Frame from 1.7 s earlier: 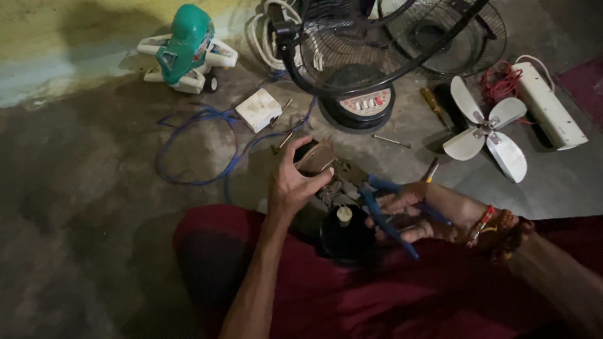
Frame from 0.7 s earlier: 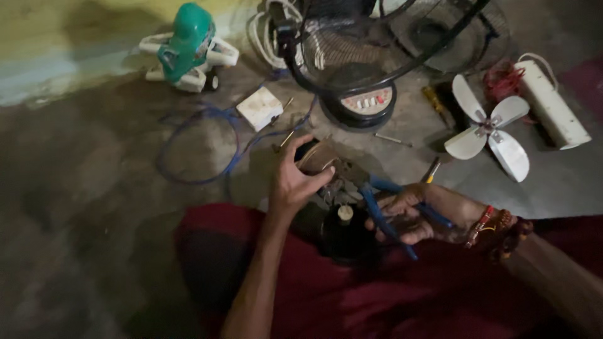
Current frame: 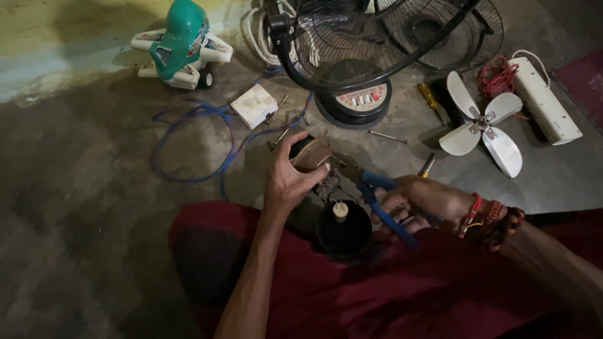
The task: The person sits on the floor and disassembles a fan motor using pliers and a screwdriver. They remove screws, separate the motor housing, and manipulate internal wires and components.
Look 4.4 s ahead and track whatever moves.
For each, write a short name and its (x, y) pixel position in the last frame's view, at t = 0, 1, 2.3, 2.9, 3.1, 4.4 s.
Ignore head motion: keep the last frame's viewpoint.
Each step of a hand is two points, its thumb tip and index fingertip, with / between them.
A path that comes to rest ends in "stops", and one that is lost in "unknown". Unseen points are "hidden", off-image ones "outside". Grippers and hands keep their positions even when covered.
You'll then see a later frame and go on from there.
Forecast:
right hand: (381, 203)/(375, 207) (382, 198)/(367, 210) (387, 192)/(377, 210) (380, 196)/(376, 212) (380, 201)/(379, 207) (388, 198)/(376, 195)

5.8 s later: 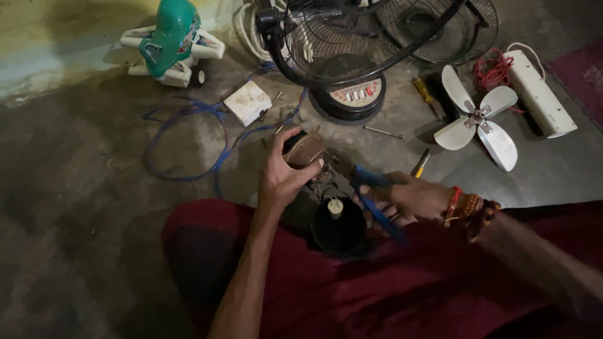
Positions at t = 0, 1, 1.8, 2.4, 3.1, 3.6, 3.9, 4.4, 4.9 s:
blue-handled pliers: (361, 179) (366, 167) stops
long thin metal bolt: (383, 133) (376, 131) (374, 124) (315, 148) (313, 145) (326, 141) (318, 144) (256, 127) hidden
left hand: (320, 163)/(297, 128) (323, 169)/(298, 130) (325, 159)/(294, 121) (305, 147)/(302, 138) (288, 140)/(289, 158) (317, 154)/(305, 140) (312, 152)/(306, 146) (264, 140)/(274, 141) (258, 139)/(254, 132)
right hand: (360, 190)/(362, 205) (388, 153)/(388, 133) (370, 141)/(368, 137) (327, 158)/(326, 154) (335, 148)/(339, 137) (343, 135)/(346, 131) (343, 132)/(344, 128) (376, 149)/(374, 141) (354, 152)/(352, 144)

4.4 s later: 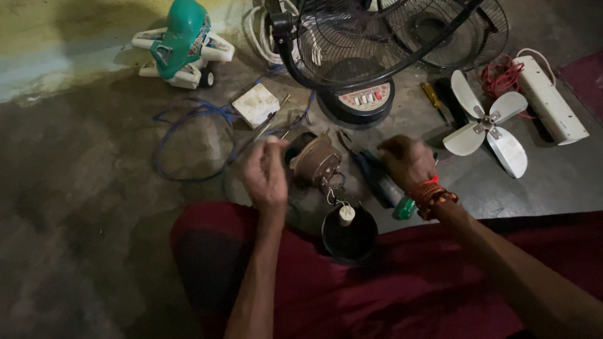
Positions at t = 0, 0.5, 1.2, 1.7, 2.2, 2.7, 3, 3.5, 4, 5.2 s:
metal fan motor with capacitor: (315, 160) (315, 160) (315, 160) (315, 160) (315, 160) (333, 157) (342, 154) (350, 153) (350, 153) (297, 137)
long thin metal bolt: (264, 130) hidden hidden hidden hidden hidden (315, 162) (366, 143) (372, 159) (357, 153)
black round motor cover: (350, 234) (350, 234) (350, 234) (350, 234) (350, 234) (350, 234) (350, 234) (350, 234) (345, 216) (336, 201)
left hand: (272, 143)/(282, 144) (265, 142)/(261, 134) (262, 132)/(263, 123) (293, 139)/(291, 132) (309, 134)/(305, 136) (310, 145)/(304, 142) (310, 153)/(306, 151) (376, 143)/(357, 130) (363, 232)/(354, 184) (275, 134)/(290, 137)
right hand: (383, 153)/(382, 145) (361, 156)/(359, 148) (332, 145)/(332, 136) (362, 140)/(366, 130) (373, 140)/(379, 129) (333, 184)/(368, 132) (351, 183)/(369, 138) (374, 160)/(372, 153) (377, 173)/(378, 171) (355, 157)/(367, 138)

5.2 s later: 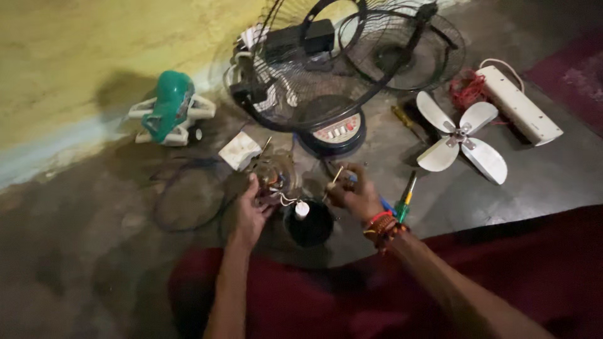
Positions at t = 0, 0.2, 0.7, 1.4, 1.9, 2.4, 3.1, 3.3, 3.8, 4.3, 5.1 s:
metal fan motor with capacitor: (275, 175) (278, 173) (268, 174) (262, 181) (260, 182) (266, 193) (261, 185) (264, 184) (275, 179) (291, 175) (280, 173)
long thin metal bolt: (334, 182) (324, 177) (306, 173) (283, 191) (295, 191) (309, 186) (295, 194) (293, 194) (301, 186) (326, 184) (311, 181)
left hand: (251, 176)/(269, 176) (255, 181)/(273, 180) (246, 186)/(267, 175) (243, 186)/(273, 184) (237, 181)/(271, 173) (245, 189)/(270, 178) (243, 187)/(278, 179) (249, 186)/(274, 185) (241, 188)/(283, 186) (260, 188)/(278, 175) (253, 179)/(280, 177)
right hand: (331, 186)/(342, 165) (320, 179)/(334, 163) (311, 168)/(324, 158) (291, 187)/(304, 179) (304, 186)/(314, 176) (317, 182)/(324, 172) (307, 188)/(317, 177) (304, 188)/(315, 179) (309, 185)/(315, 177) (329, 182)/(328, 180) (321, 183)/(319, 185)

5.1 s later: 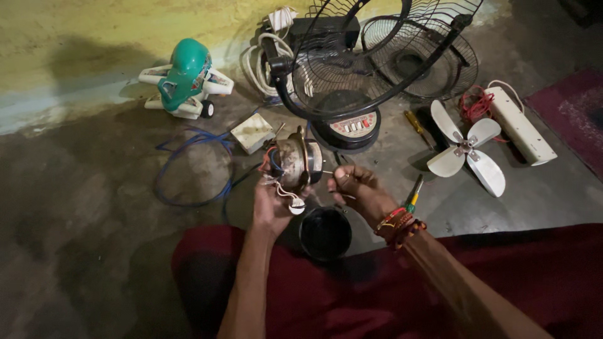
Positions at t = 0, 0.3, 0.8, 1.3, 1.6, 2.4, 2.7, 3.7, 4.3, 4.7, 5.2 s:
metal fan motor with capacitor: (295, 162) (298, 163) (305, 164) (310, 176) (309, 175) (308, 170) (308, 166) (307, 172) (308, 173) (305, 169) (306, 169)
left hand: (268, 164)/(295, 166) (271, 169)/(296, 167) (279, 165)/(300, 164) (297, 168)/(289, 171) (298, 164)/(284, 162) (294, 165)/(308, 165) (288, 166)/(296, 161) (300, 165)/(279, 165) (304, 172)/(288, 160) (324, 189)/(290, 155) (311, 182)/(282, 153)
right hand: (340, 175)/(336, 177) (330, 174)/(327, 174) (334, 178)/(331, 173) (338, 192)/(330, 190) (338, 194)/(331, 192) (332, 189)/(330, 182) (338, 184)/(335, 175) (343, 182)/(336, 185) (333, 170)/(324, 175) stops

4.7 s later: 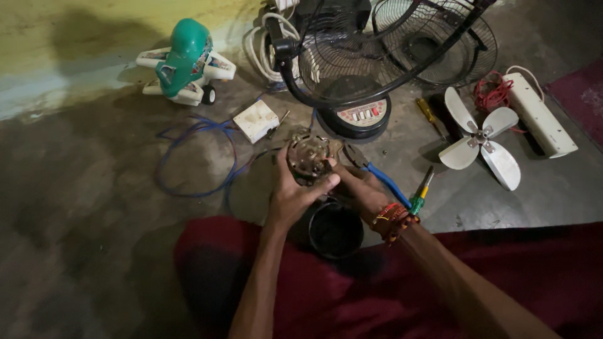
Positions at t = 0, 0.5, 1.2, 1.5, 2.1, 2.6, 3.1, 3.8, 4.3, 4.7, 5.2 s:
metal fan motor with capacitor: (312, 158) (313, 158) (315, 158) (307, 159) (310, 166) (317, 156) (312, 156) (312, 157) (303, 151) (296, 148) (294, 148)
blue-handled pliers: (368, 168) (368, 168) (368, 168) (368, 168) (368, 168) (368, 168) (368, 168) (368, 168) (368, 168) (368, 168) (345, 180)
left hand: (332, 180)/(296, 143) (318, 173)/(288, 141) (307, 164)/(296, 152) (310, 162)/(274, 146) (319, 165)/(313, 153) (309, 160)/(315, 152) (308, 159)/(317, 157) (303, 160)/(315, 155) (282, 153)/(311, 146) (271, 150)/(304, 143) (271, 151)/(296, 143)
right hand: (337, 164)/(329, 167) (339, 160)/(331, 168) (334, 157)/(346, 165) (327, 160)/(324, 171) (336, 161)/(333, 168) (341, 149)/(338, 157) (338, 151)/(343, 154) (345, 153)/(339, 160) (353, 167)/(356, 154) (368, 191)/(382, 168) (352, 180)/(342, 190)

